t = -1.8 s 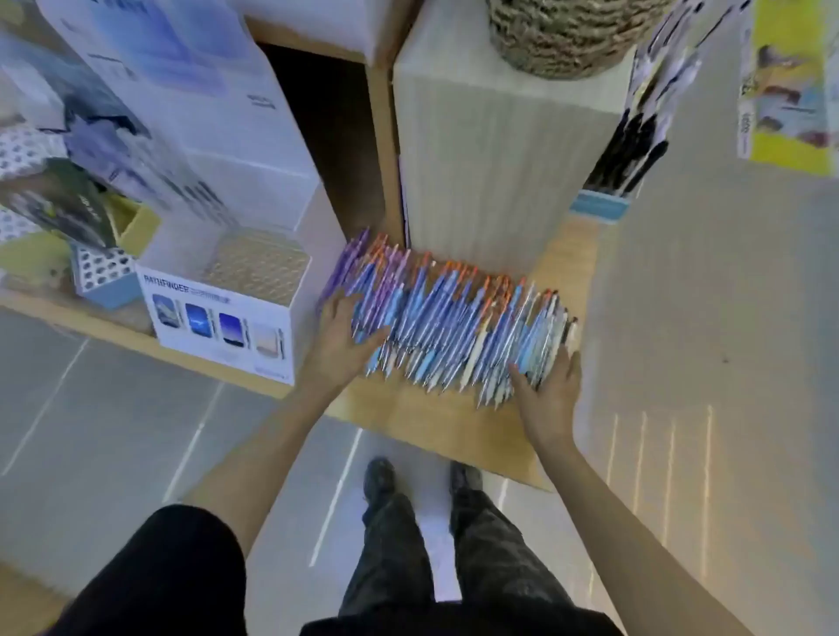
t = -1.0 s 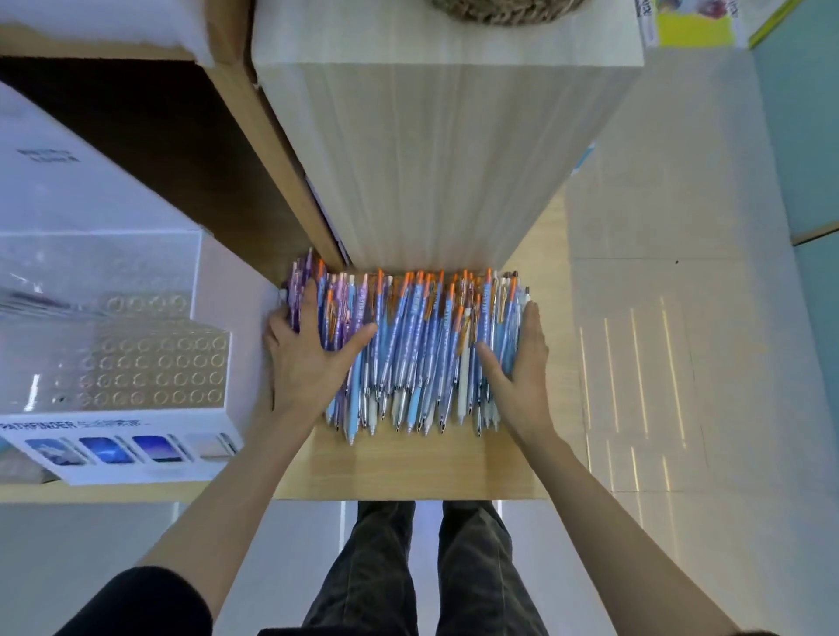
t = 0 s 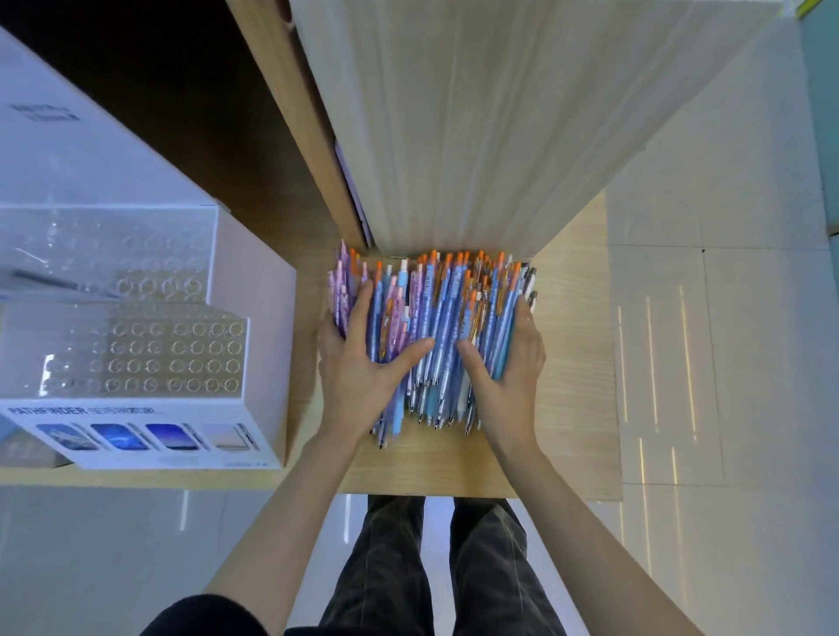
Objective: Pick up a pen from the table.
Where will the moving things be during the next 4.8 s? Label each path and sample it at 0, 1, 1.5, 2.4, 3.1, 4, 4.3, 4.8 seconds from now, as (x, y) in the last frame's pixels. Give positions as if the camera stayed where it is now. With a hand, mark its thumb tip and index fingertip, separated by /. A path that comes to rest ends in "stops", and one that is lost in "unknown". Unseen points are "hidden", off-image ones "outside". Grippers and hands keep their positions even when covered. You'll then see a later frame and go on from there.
pile of pens: (430, 336) (430, 340) (414, 337) (392, 339) (377, 338) (387, 336) (382, 340) (392, 342)
light blue pen: hidden hidden hidden hidden hidden (466, 353) (507, 354) (502, 381)
left hand: (429, 339)/(365, 274) (380, 309)/(329, 259) (387, 270)/(337, 239) (387, 314)/(326, 252) (373, 332)/(327, 267) (372, 332)/(296, 302) (383, 337)/(299, 297) (407, 310)/(353, 306)
right hand: (464, 338)/(521, 294) (498, 340)/(552, 290) (468, 307)/(523, 259) (423, 321)/(472, 271) (431, 322)/(468, 267) (445, 331)/(456, 330) (489, 333)/(484, 338) (477, 340)/(480, 353)

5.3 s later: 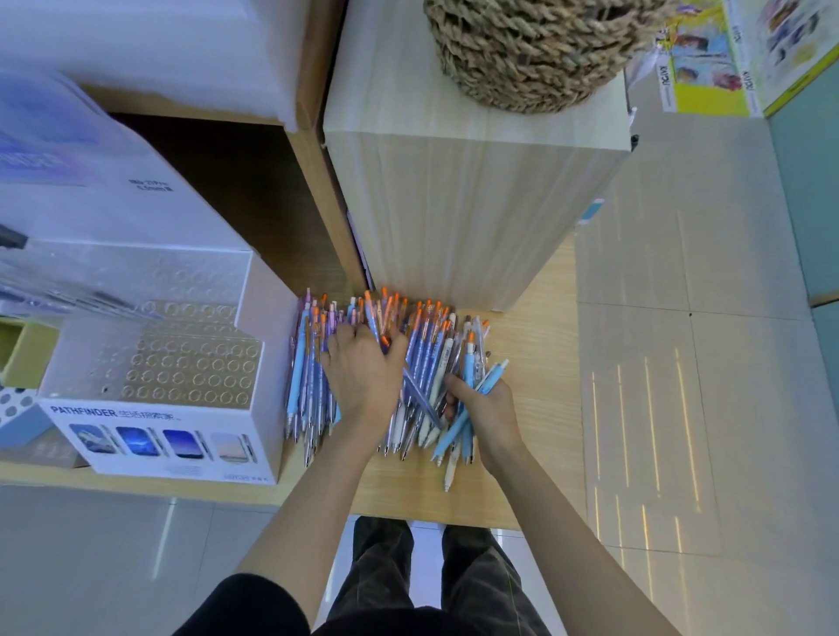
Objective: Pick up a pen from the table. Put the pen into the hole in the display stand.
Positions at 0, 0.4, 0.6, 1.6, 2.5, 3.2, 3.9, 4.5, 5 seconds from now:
light blue pen: (469, 412) (476, 409) (477, 409) (225, 603) outside outside outside outside outside
light blue pen: hidden hidden hidden (190, 592) outside outside outside outside outside
bunch of orange-topped blue pens: (391, 348) (377, 341) (385, 363) outside outside outside outside outside outside
orange-topped blue pen: hidden hidden hidden (122, 582) outside outside outside outside outside
translucent lavender pen: hidden (479, 339) (477, 334) (85, 522) outside outside hidden hidden hidden
left hand: (388, 327)/(369, 345) (405, 312)/(379, 316) (411, 333)/(400, 329) outside outside outside outside outside outside
right hand: (447, 378)/(451, 391) (449, 375)/(456, 383) (443, 372)/(453, 384) (127, 617)/(151, 584) outside outside outside outside outside

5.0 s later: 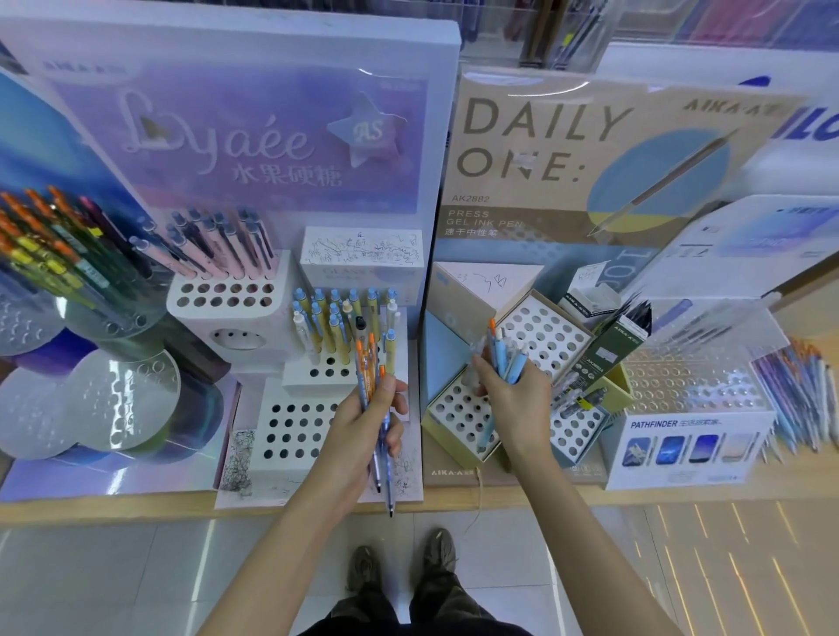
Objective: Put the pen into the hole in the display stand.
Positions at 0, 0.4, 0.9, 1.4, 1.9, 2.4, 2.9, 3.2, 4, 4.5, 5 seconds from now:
light blue pen: (503, 393) (511, 380) (508, 385) (485, 428) (454, 430) (465, 407) (450, 404) (431, 406) (342, 446) (373, 427) (307, 389)
light blue pen: (499, 361) (505, 344) (505, 351) (483, 404) (453, 404) (462, 388) (441, 388) (425, 387) (342, 399) (371, 440) (339, 391)
bunch of orange-topped blue pens: (375, 413) (381, 403) (375, 401) (382, 407) (365, 415) (367, 420) (365, 398) (356, 396) (277, 418) (185, 422) (166, 417)
orange-topped blue pen: (492, 345) (495, 326) (495, 337) (483, 356) (438, 364) (453, 352) (441, 361) (423, 359) (314, 374) (216, 386) (201, 381)
white pen: hidden hidden hidden hidden hidden hidden hidden hidden (295, 394) (201, 396) (186, 393)
left hand: (392, 377)/(408, 391) (403, 368)/(418, 379) (397, 367)/(411, 375) (408, 377)/(425, 379) (385, 383)/(402, 380) (395, 399)/(410, 395) (422, 418)/(396, 412) (408, 416)/(389, 409) (330, 419)/(310, 444) (218, 433)/(223, 428) (197, 428)/(198, 428)
right hand: (478, 355)/(486, 375) (481, 337)/(493, 361) (481, 340)/(492, 349) (465, 358)/(467, 373) (415, 366)/(421, 383) (418, 360)/(435, 375) (442, 334)/(427, 348) (425, 334)/(407, 350) (311, 382)/(323, 413) (369, 384)/(345, 387) (314, 373)/(303, 394)

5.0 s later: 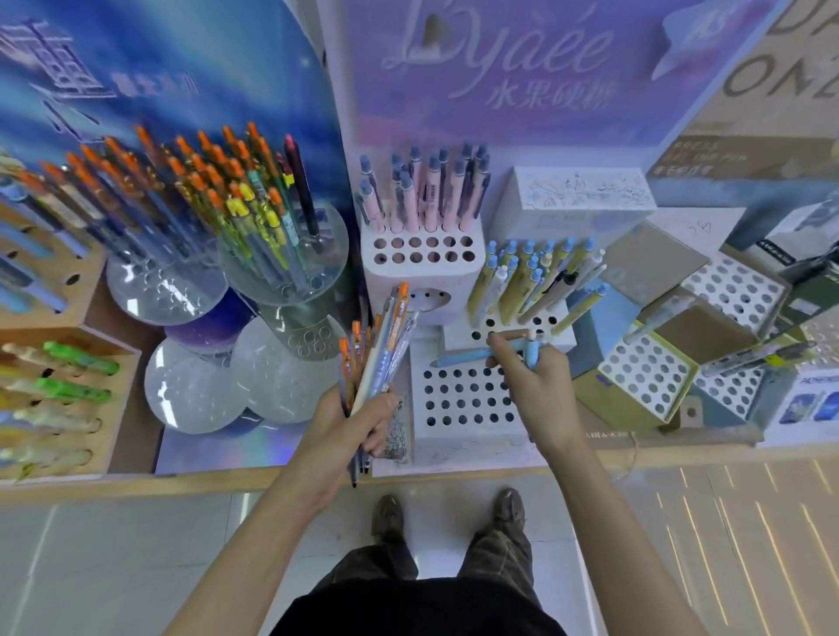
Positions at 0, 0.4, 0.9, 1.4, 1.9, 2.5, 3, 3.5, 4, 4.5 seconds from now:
light blue pen: (482, 353) (458, 358) (442, 348) (435, 359) stops
light blue pen: (531, 354) (484, 351) (464, 359) (487, 366) (473, 353) (466, 351) (453, 362) (450, 357) hidden hidden
bunch of orange-topped blue pens: (358, 387) (347, 393) (328, 394) (334, 391) (325, 401) (316, 403) (319, 400) (315, 399) (302, 405) (240, 400)
orange-topped blue pen: (387, 348) (376, 352) (358, 350) (365, 348) (354, 356) (346, 355) (353, 357) (344, 346) (345, 362) (287, 366)
white pen: (374, 361) (360, 369) (343, 366) (349, 366) (340, 375) (331, 376) (339, 376) (337, 360) (324, 373) (276, 363)
translucent lavender pen: (400, 351) (389, 352) (373, 349) (381, 348) (370, 356) (363, 354) (366, 354) (359, 347) (364, 356) (308, 361)
left hand: (395, 397)/(388, 397) (382, 405)/(382, 396) (366, 402)/(370, 398) (371, 400)/(374, 399) (364, 406)/(364, 407) (355, 401)/(356, 412) (368, 408)/(360, 406) (334, 390)/(362, 393) (346, 408)/(333, 432) (280, 381)/(305, 381)
right hand: (497, 335)/(489, 358) (452, 344)/(462, 363) (424, 359)/(426, 332) (495, 315)/(479, 342) (464, 329)/(465, 364) (466, 347)/(463, 359) (441, 361)/(448, 349) (451, 355)/(455, 373) (345, 352)/(359, 344) (275, 346)/(276, 350)

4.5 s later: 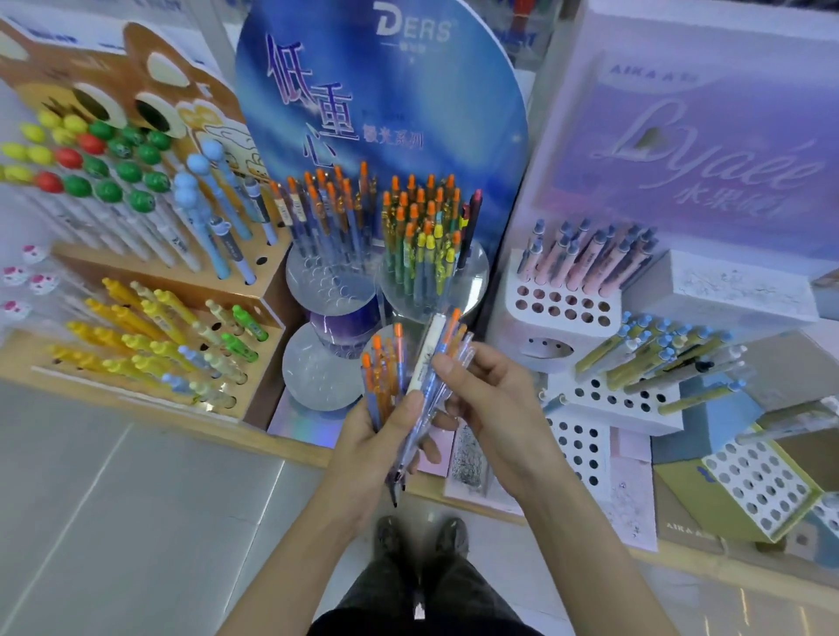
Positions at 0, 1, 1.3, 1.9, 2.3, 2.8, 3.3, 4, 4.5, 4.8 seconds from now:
bunch of orange-topped blue pens: (385, 397) (192, 344) (196, 343) (199, 338) (207, 333) (201, 325) (195, 323) (191, 347) (188, 356) (178, 344)
orange-topped blue pen: (433, 380) (302, 327) (282, 315) (280, 327) (301, 319) (248, 305) stops
orange-topped blue pen: hidden hidden hidden hidden hidden hidden hidden (205, 338) (320, 264) (317, 311)
white pen: (419, 374) (226, 335) (221, 340) (226, 336) (234, 333) (227, 329) (223, 325) (214, 362) (216, 357) (208, 332)
translucent lavender pen: (448, 380) (391, 350) (377, 340) (355, 346) (365, 330) (358, 372) (359, 375) (264, 359) (381, 316) (363, 331)
left hand: (424, 391)/(435, 395) (224, 343)/(213, 378) (220, 343)/(231, 364) (218, 332)/(251, 339) (223, 327)/(259, 333) (220, 321)/(251, 330) (220, 319)/(247, 330) (214, 364)/(243, 375) (216, 350)/(242, 363) (220, 333)/(223, 341)
right hand: (429, 361)/(427, 364) (368, 321)/(364, 351) (361, 310)/(358, 343) (331, 324)/(352, 342) (345, 312)/(361, 341) (368, 325)/(377, 318) (365, 320)/(357, 326) (222, 307)/(232, 315) (370, 243)/(367, 244) (341, 308)/(340, 303)

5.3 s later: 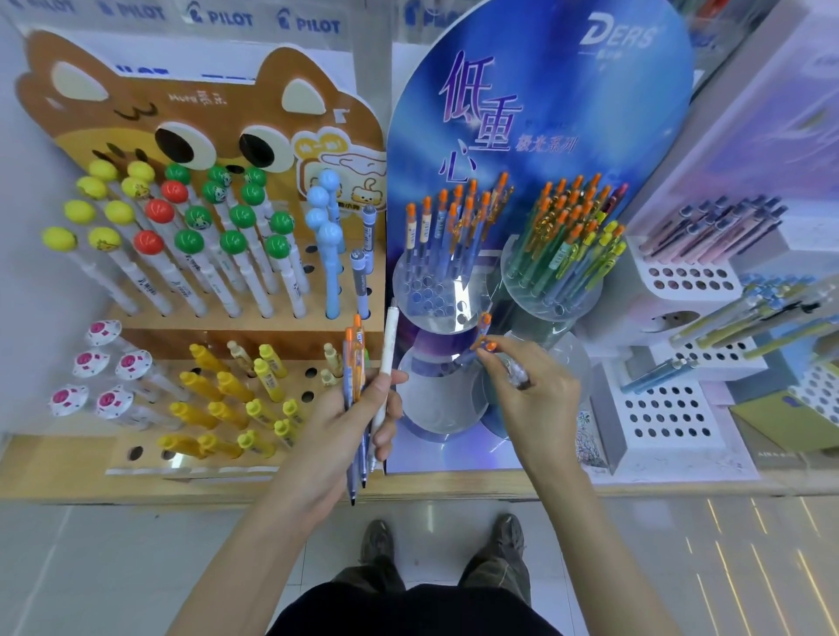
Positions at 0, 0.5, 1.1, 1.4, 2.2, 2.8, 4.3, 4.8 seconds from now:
bunch of orange-topped blue pens: (355, 397) (358, 393) (353, 391) (358, 388) (356, 371) (368, 374) (388, 348) hidden
orange-topped blue pen: (465, 351) (471, 357) (467, 340) (464, 341) (443, 356) stops
white pen: (384, 378) (387, 373) (379, 365) (381, 366) (343, 345) (352, 350) (367, 329) (376, 338)
translucent lavender pen: (514, 370) (516, 379) (488, 344) (495, 345) (514, 335) (490, 349) (478, 335) (468, 315)
left hand: (388, 375)/(406, 379) (390, 372)/(409, 371) (401, 383)/(412, 372) (340, 336)/(411, 368) (359, 333)/(371, 352) (369, 348)/(386, 369) (394, 338)/(401, 338) (425, 355)/(412, 344)
right hand: (487, 350)/(487, 344) (489, 359)/(491, 350) (468, 331)/(476, 353) (461, 329)/(483, 350) (478, 319)/(471, 310) (467, 338)/(453, 325) (456, 329)/(442, 320) (415, 317)/(424, 313)

